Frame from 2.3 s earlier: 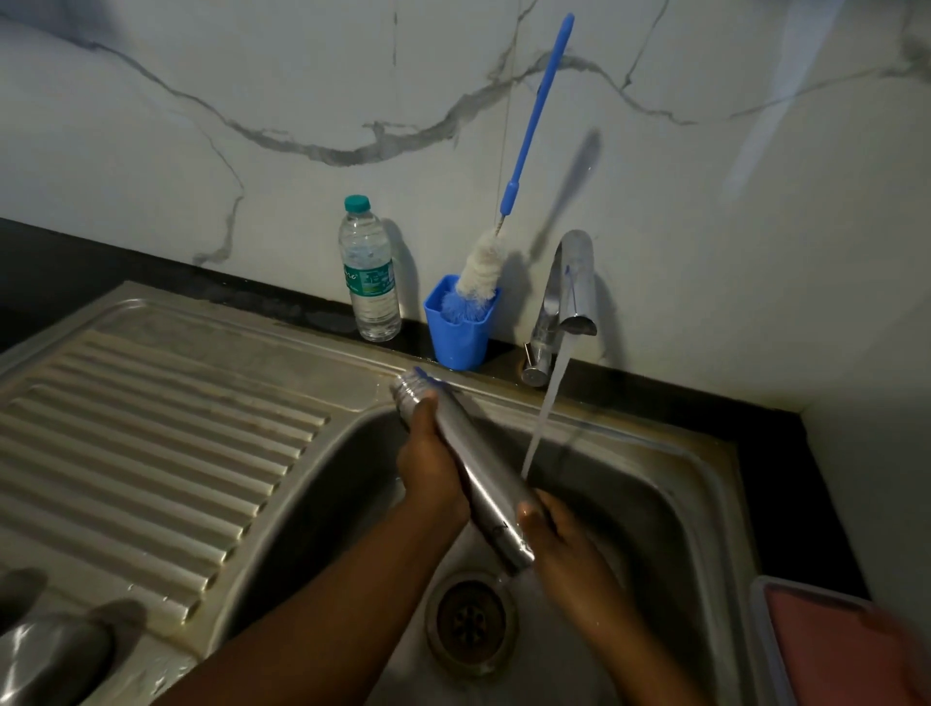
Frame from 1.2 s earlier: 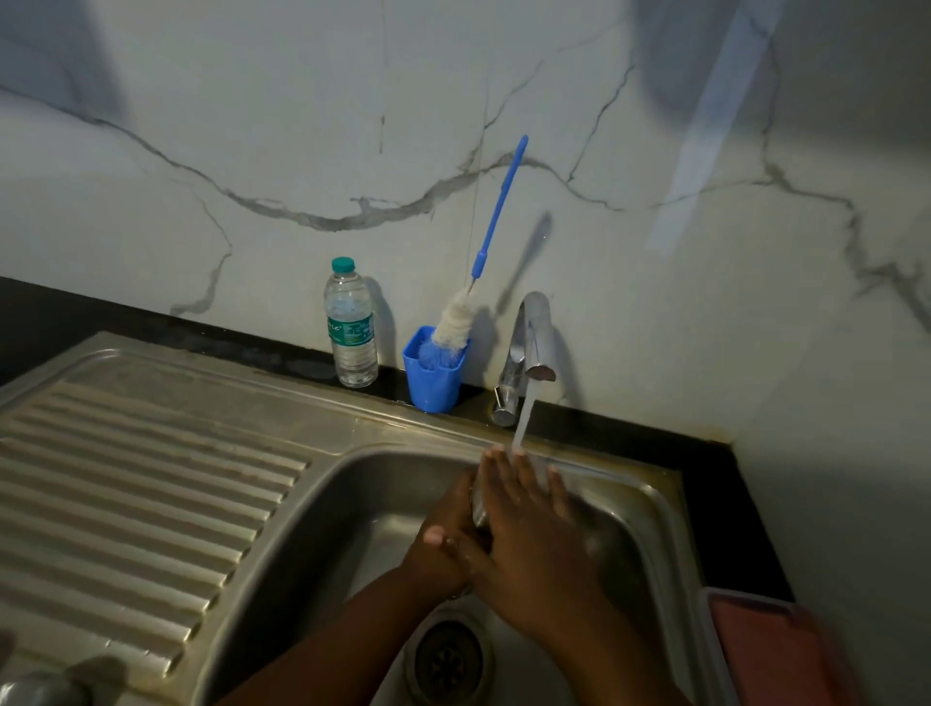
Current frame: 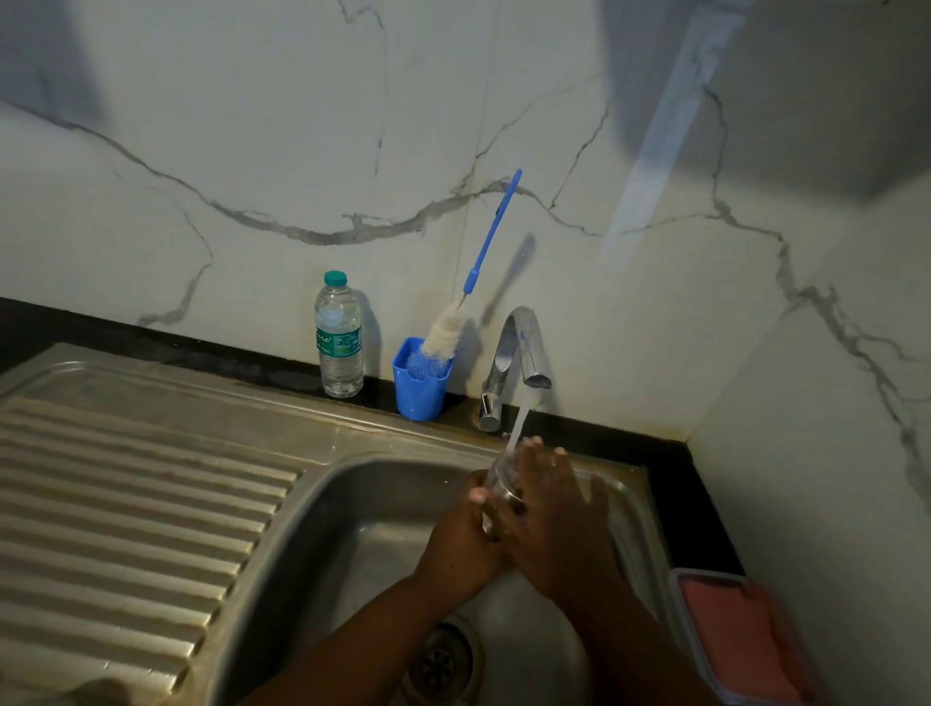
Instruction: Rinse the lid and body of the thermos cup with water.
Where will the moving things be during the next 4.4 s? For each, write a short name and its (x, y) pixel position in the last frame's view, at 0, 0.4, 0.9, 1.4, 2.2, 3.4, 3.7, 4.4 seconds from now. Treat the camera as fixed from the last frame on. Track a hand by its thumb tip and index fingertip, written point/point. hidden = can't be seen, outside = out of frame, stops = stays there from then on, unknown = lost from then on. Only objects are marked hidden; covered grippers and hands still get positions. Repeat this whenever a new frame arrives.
stainless steel thermos body: (503, 488) (502, 498) (497, 479) (245, 424) outside outside outside outside
left hand: (535, 522)/(517, 486) (520, 544)/(499, 493) (470, 557)/(423, 422) (86, 537)/(95, 412) outside (489, 566)/(454, 465) (485, 555)/(455, 462) (485, 606)/(457, 500)
right hand: (482, 491)/(524, 432) (470, 498)/(512, 458) (437, 469)/(492, 443) (49, 406)/(158, 354) outside (542, 478)/(551, 503) (471, 401)/(508, 422) (526, 493)/(546, 482)

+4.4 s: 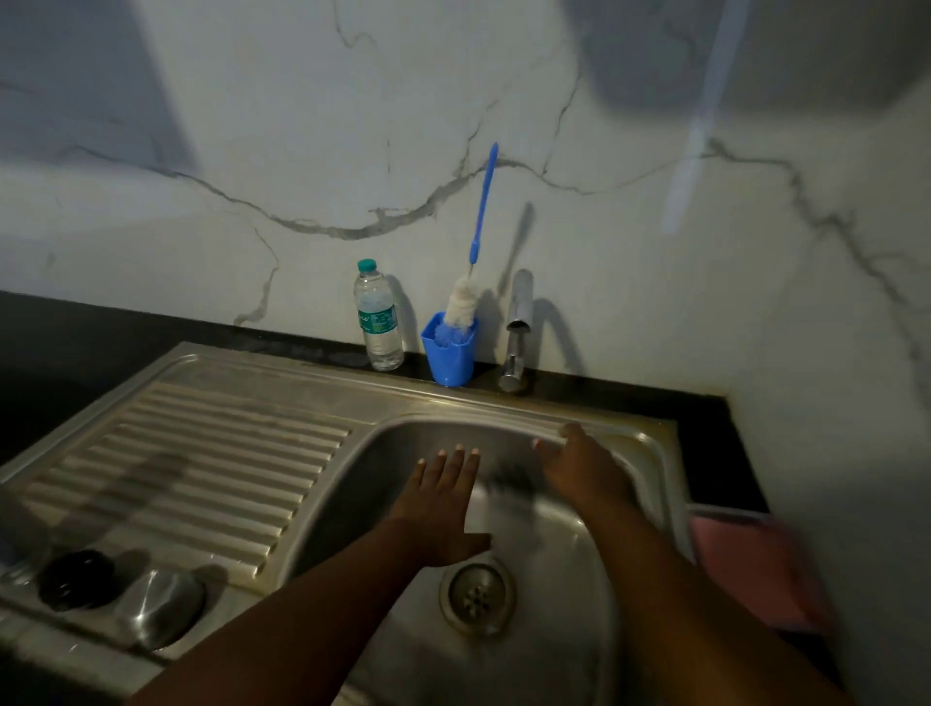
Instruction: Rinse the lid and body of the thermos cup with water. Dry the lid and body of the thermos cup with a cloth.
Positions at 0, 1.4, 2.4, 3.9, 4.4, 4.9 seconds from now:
steel thermos cup lid: (160, 606) (160, 606) (160, 606) (238, 491) (437, 413) (477, 416)
pink cloth: (756, 571) (745, 549) (694, 465) (279, 469) (454, 394) (511, 405)
left hand: (498, 534)/(474, 446) (561, 618)/(528, 506) (549, 548)/(519, 488) (238, 501)/(268, 483) (431, 369)/(462, 370) (473, 359)/(502, 369)
right hand: (535, 438)/(560, 431) (717, 570)/(726, 547) (708, 416)/(706, 431) (275, 478)/(272, 443) (437, 425)/(408, 335) (519, 433)/(484, 362)

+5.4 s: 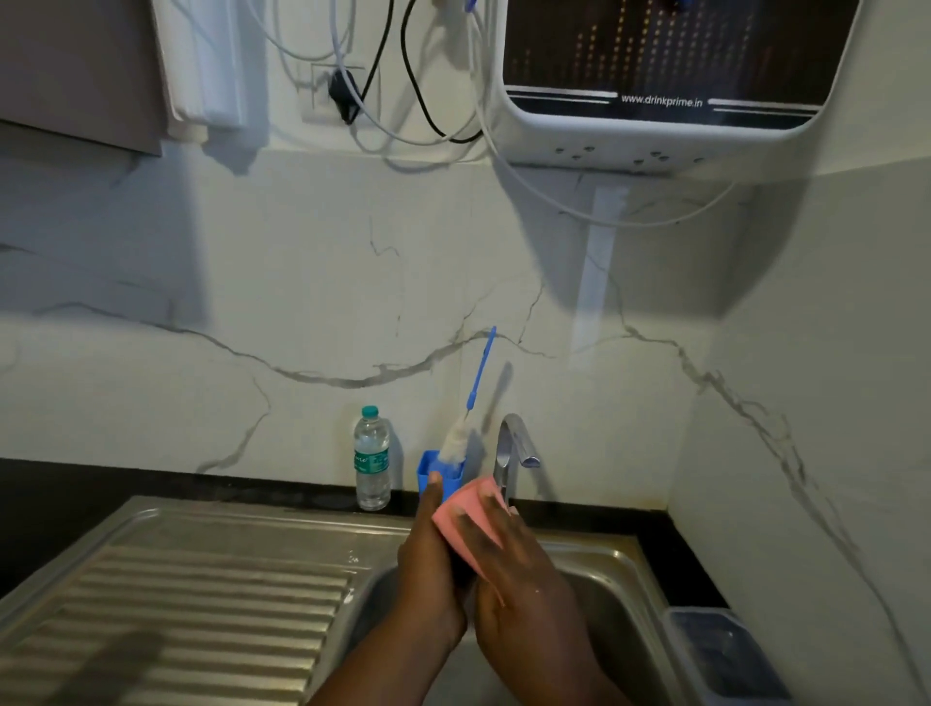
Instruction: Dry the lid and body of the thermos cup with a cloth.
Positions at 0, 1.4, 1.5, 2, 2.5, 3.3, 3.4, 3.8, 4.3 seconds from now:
steel thermos cup lid: (460, 560) (491, 548) (487, 547) (484, 555) (482, 563) (483, 581) (475, 586) (463, 583) (441, 567)
pink cloth: (467, 520) (515, 530) (513, 532) (482, 549) (502, 540) (487, 534) (474, 542) (469, 536) (531, 599)
left hand: (445, 474)/(479, 488) (444, 505)/(483, 507) (440, 502)/(483, 506) (452, 484)/(483, 492) (426, 502)/(470, 515) (443, 515)/(480, 552) (434, 514)/(476, 560) (405, 510)/(467, 540) (434, 515)/(461, 554)
right hand: (472, 552)/(458, 495) (506, 540)/(497, 491) (507, 542)/(495, 492) (497, 585)/(475, 518) (516, 580)/(499, 502) (510, 544)/(461, 509) (503, 573)/(449, 526) (527, 575)/(462, 519) (525, 583)/(536, 551)

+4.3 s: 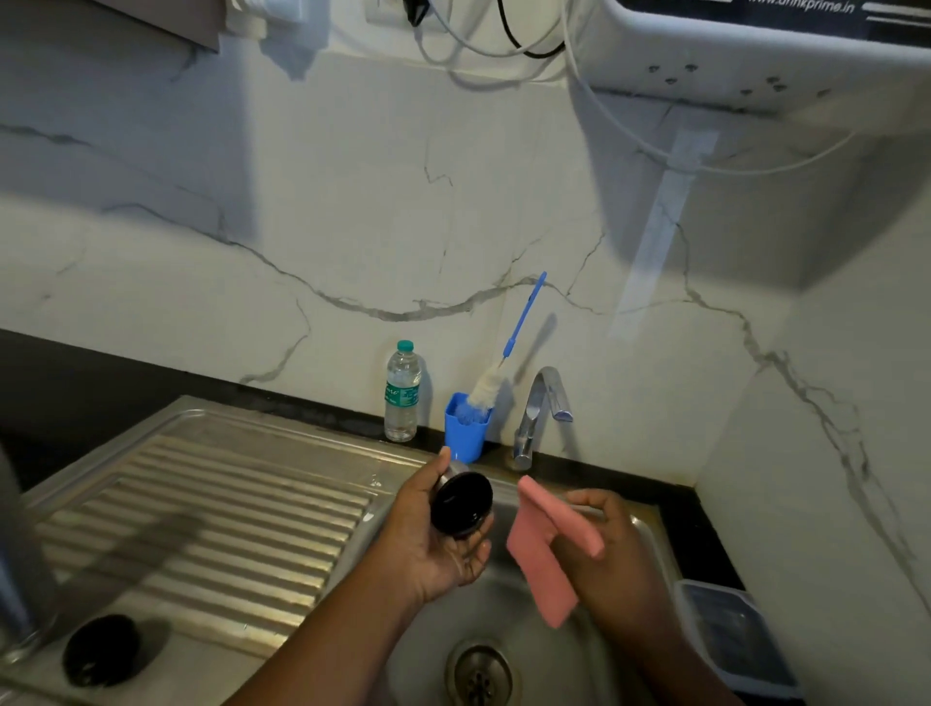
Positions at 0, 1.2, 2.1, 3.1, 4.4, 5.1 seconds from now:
steel thermos cup lid: (461, 501) (501, 489) (512, 489) (474, 484) (494, 531) (218, 658)
pink cloth: (547, 546) (497, 550) (515, 553) (455, 536) (624, 578) (337, 625)
left hand: (459, 451)/(481, 493) (500, 465)/(525, 505) (526, 452)/(526, 473) (484, 458)/(488, 468) (527, 529)/(490, 524) (249, 668)/(214, 628)
right hand: (543, 530)/(559, 501) (482, 562)/(468, 524) (497, 533)/(485, 524) (429, 534)/(434, 477) (626, 548)/(589, 547) (336, 642)/(300, 617)

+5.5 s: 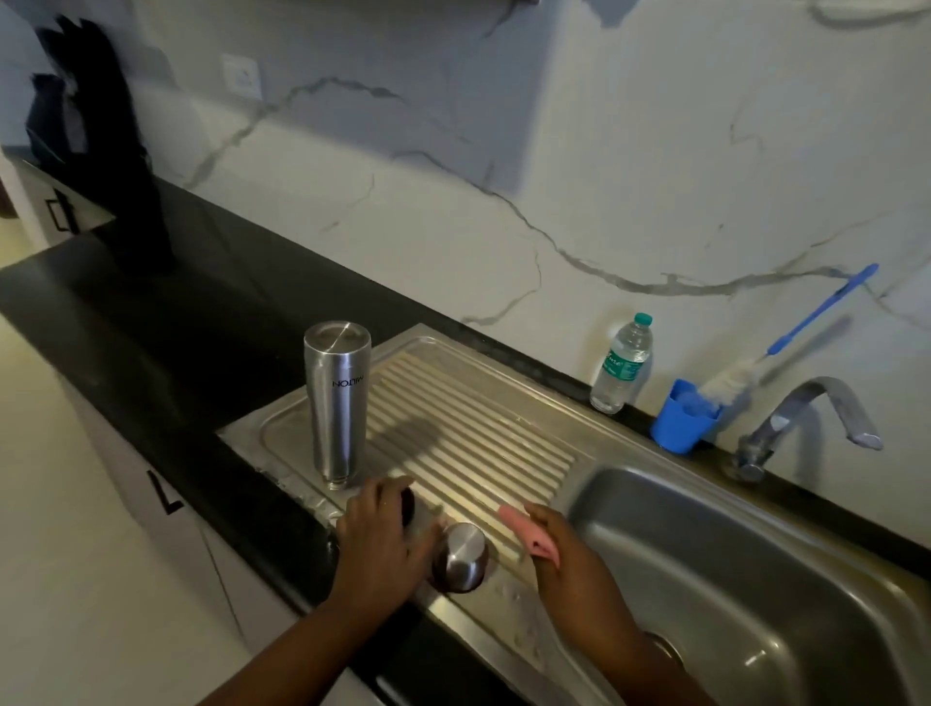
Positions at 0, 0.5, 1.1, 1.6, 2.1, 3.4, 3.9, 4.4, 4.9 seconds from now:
black thermos stopper: (400, 507) (394, 506) (709, 539) outside outside outside (893, 505) (796, 479) (785, 497)
pink cloth: (529, 534) (552, 555) (799, 582) outside outside outside outside (871, 483) (817, 481)
left hand: (447, 517)/(412, 479) (410, 524)/(388, 486) (774, 581)/(738, 529) outside outside outside outside/(927, 446) (762, 394)/(802, 457) (769, 401)/(806, 462)
right hand: (526, 542)/(511, 510) (544, 544)/(529, 520) (811, 600)/(788, 535) outside outside outside outside (865, 484)/(831, 429) (816, 499)/(797, 433)

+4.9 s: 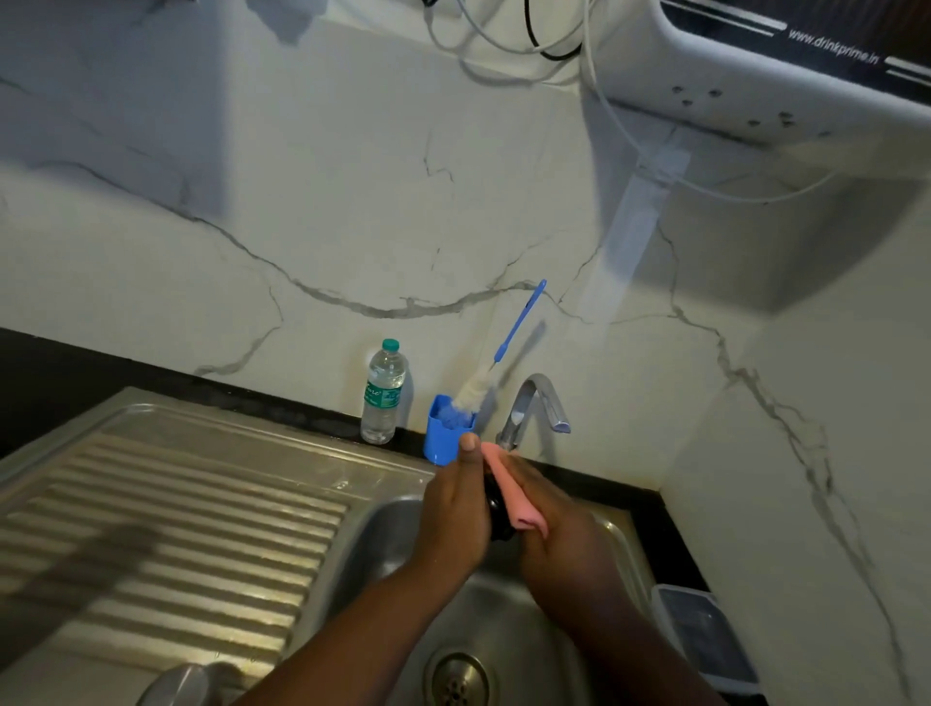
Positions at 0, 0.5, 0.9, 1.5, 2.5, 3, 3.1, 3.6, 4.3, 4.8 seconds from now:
stainless steel thermos body: outside outside outside outside outside outside outside outside (414, 475) (553, 494)
black thermos stopper: (498, 509) (466, 508) (456, 497) (429, 509) (84, 643) (50, 705) stops
pink cloth: (514, 491) (533, 515) (483, 533) (475, 546) (242, 613) (187, 634) (194, 631) (269, 585) (527, 568) (696, 575)
left hand: (466, 426)/(513, 467) (471, 452)/(484, 491) (463, 457)/(490, 496) (425, 477)/(455, 507) (150, 653)/(75, 636) outside/(25, 660) (93, 701)/outside outside (438, 451)/(443, 457) (557, 445)/(557, 467)
right hand: (514, 509)/(495, 448) (483, 519)/(499, 469) (464, 552)/(507, 473) (473, 545)/(475, 464) (271, 630)/(229, 552) (159, 661)/(152, 605) (184, 661)/(167, 585) (277, 617)/(242, 555) (519, 625)/(514, 506) (693, 592)/(662, 519)

